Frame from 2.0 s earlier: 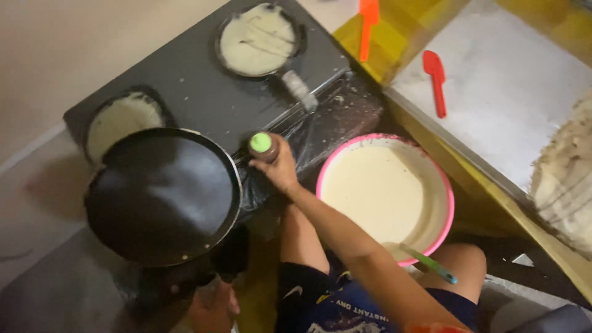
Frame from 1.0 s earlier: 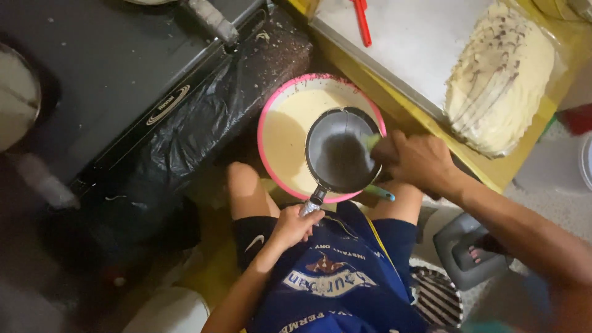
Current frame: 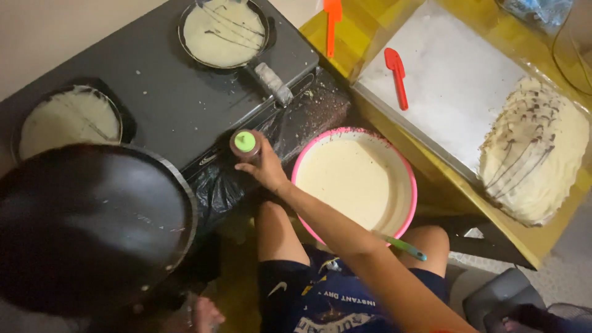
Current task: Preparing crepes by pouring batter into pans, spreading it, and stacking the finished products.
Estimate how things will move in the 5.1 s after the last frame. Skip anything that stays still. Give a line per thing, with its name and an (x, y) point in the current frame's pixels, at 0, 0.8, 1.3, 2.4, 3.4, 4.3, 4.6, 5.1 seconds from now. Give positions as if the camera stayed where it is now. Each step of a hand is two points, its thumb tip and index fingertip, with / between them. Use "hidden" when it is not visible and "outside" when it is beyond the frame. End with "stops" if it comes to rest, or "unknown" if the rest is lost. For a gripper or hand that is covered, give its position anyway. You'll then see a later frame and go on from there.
black frying pan with wrapped handle: (92, 229) (341, 188) (347, 180) (384, 186) (366, 184) (347, 177) (339, 180) (247, 33)
black frying pan with wrapped handle: (224, 32) (224, 32) (224, 32) (224, 32) (224, 32) (224, 32) (224, 32) outside
metal ladle with green handle: (396, 242) (425, 208) (403, 202) (416, 195) (436, 197) (391, 234) (406, 240) (406, 240)
left hand: (211, 297)/(208, 306) (315, 237)/(296, 243) (320, 214)/(312, 227) (358, 219)/(350, 236) (338, 237)/(319, 237) (310, 227)/(303, 228) (327, 238)/(322, 253) (270, 92)/(277, 110)
right hand: (237, 170)/(255, 130) (446, 223)/(445, 221) (438, 237)/(442, 218) (453, 240)/(455, 218) (461, 238)/(467, 224) (406, 226)/(414, 229) (305, 93)/(307, 89) (370, 54)/(355, 66)

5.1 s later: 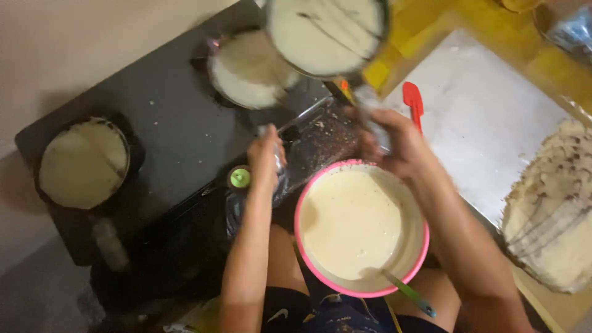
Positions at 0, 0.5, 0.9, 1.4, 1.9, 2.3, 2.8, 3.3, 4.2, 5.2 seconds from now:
black frying pan with wrapped handle: (253, 69) (239, 73) stops
black frying pan with wrapped handle: (326, 31) (488, 220) (560, 236) (575, 215) (287, 152) (94, 236) (286, 226) (388, 257) (110, 245) (344, 218)
chocolate squeeze bottle with green cap: (240, 179) (240, 179) (240, 179) (240, 179) (243, 182) (245, 185) (353, 270) (433, 299) (253, 178) (257, 179)
metal ladle with green handle: (401, 286) (401, 286) (401, 286) (401, 286) (401, 286) (401, 286) (401, 286) (401, 286) (401, 286) (439, 263)
left hand: (273, 129)/(279, 145) (232, 137)/(264, 135) (343, 234)/(367, 253) (387, 259)/(394, 264) (329, 295)/(320, 269) (179, 321)/(179, 331) (280, 307)/(273, 313) (354, 311)/(340, 318) (214, 324)/(211, 326) (308, 265)/(287, 262)
right hand: (366, 112)/(352, 119) (492, 322)/(471, 291) (543, 310)/(569, 305) (526, 304)/(571, 293) (327, 277)/(315, 279) (241, 214)/(267, 166) (336, 267)/(348, 226) (420, 312)/(427, 275) (245, 195)/(263, 159) (481, 294)/(477, 288)

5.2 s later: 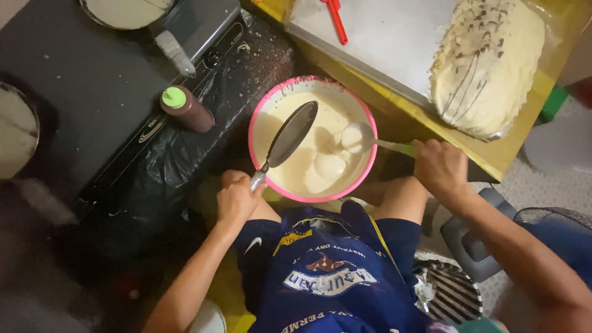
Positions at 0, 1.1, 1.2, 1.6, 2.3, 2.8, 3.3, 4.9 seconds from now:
black frying pan with wrapped handle: (292, 135) (290, 122) (290, 115) (327, 136) (355, 136) (366, 135) (304, 129) (204, 128)
metal ladle with green handle: (381, 143) (343, 127) (343, 132) (362, 130) (385, 133) (375, 143) (365, 165) hidden
left hand: (267, 185)/(249, 190) (289, 187)/(293, 199) (298, 187)/(298, 196) (305, 170)/(299, 189) (327, 204)/(322, 213) (330, 204)/(321, 213) (264, 181)/(248, 184) (188, 240)/(152, 225)
right hand: (422, 160)/(419, 157) (396, 156)/(382, 139) (405, 167)/(390, 150) (402, 172)/(398, 148) (436, 179)/(428, 158) (420, 182)/(415, 164) (395, 185)/(397, 180) (38, 198)/(56, 203)

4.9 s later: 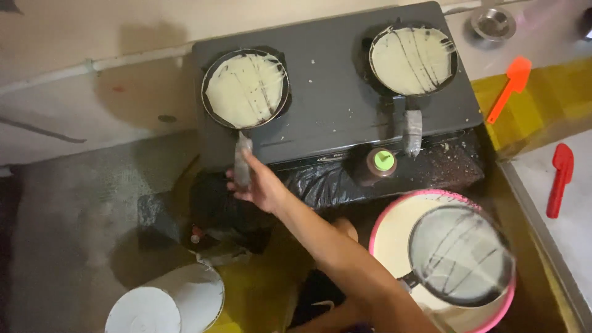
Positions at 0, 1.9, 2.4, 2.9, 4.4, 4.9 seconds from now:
black frying pan with wrapped handle: (461, 255) hidden hidden (237, 88) stops
black frying pan with wrapped handle: (245, 89) outside outside (292, 173) (458, 274) (405, 218)
chocolate squeeze bottle with green cap: (381, 164) (381, 164) (381, 164) (381, 164) outside (469, 235)
right hand: (241, 155)/(239, 160) outside (578, 302)/(524, 294) (358, 188)/(402, 159) outside/(491, 305) (445, 238)/(476, 204)

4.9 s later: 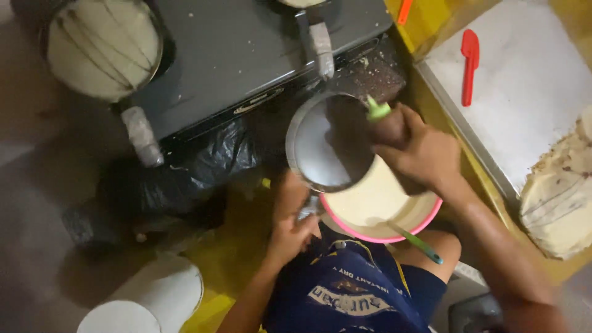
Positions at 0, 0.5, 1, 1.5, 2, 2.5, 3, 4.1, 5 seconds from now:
black frying pan with wrapped handle: (330, 142) (150, 138) (357, 163) (371, 163) (365, 148) (371, 148) (402, 188) (395, 172) (377, 169)
chocolate squeeze bottle with green cap: (396, 141) (286, 105) stops
metal ladle with green handle: (409, 237) (409, 237) (395, 216) (446, 220) (435, 196) (447, 201) (447, 205) (446, 206) (402, 233)
left hand: (316, 220)/(310, 236) (244, 239)/(250, 238) (324, 220)/(308, 229) (327, 200)/(308, 199) (339, 192)/(326, 204) (350, 216)/(345, 226) (374, 214)/(355, 226) (359, 221)/(342, 223) (321, 201)/(317, 201)
right hand: (375, 150)/(397, 109) (280, 134)/(308, 96) (412, 231)/(411, 232) (471, 251)/(477, 240) (455, 237)/(459, 219) (476, 254)/(480, 233) (464, 252)/(473, 234) (467, 252)/(475, 236) (410, 250)/(403, 237)

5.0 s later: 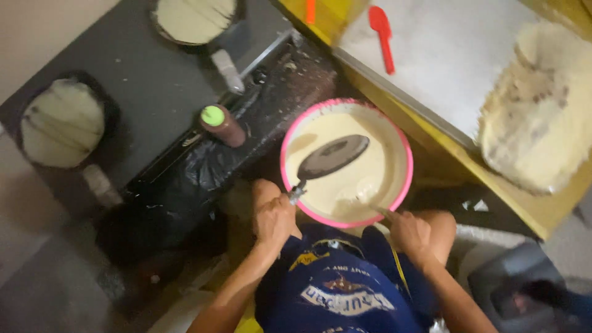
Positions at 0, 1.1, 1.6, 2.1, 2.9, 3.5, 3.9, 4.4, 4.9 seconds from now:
black frying pan with wrapped handle: (195, 18) outside (514, 61) (588, 44) (310, 52) (159, 164) (313, 167) (370, 175) (323, 157)
black frying pan with wrapped handle: (333, 156) (202, 2) (197, 5) (204, 20) stops
chocolate squeeze bottle with green cap: (222, 125) (222, 125) (222, 125) (222, 125) (222, 125) (223, 118) (364, 195) (422, 184) (347, 160)
metal ladle with green handle: (379, 210) (399, 215) stops
left hand: (288, 200)/(283, 202) (239, 58)/(251, 75) (198, 57)/(230, 60) (211, 85)/(242, 79) (372, 168)/(361, 143) (210, 243)/(210, 252) (305, 231)/(298, 245) (350, 234)/(340, 244) (313, 225)/(308, 237)
right hand: (389, 225)/(382, 214) (375, 45)/(355, 41) (525, 153)/(514, 160) (578, 115)/outside (372, 143)/(354, 156) (224, 138)/(239, 108) (347, 206)/(354, 165) (414, 204)/(426, 175) (346, 179)/(358, 143)

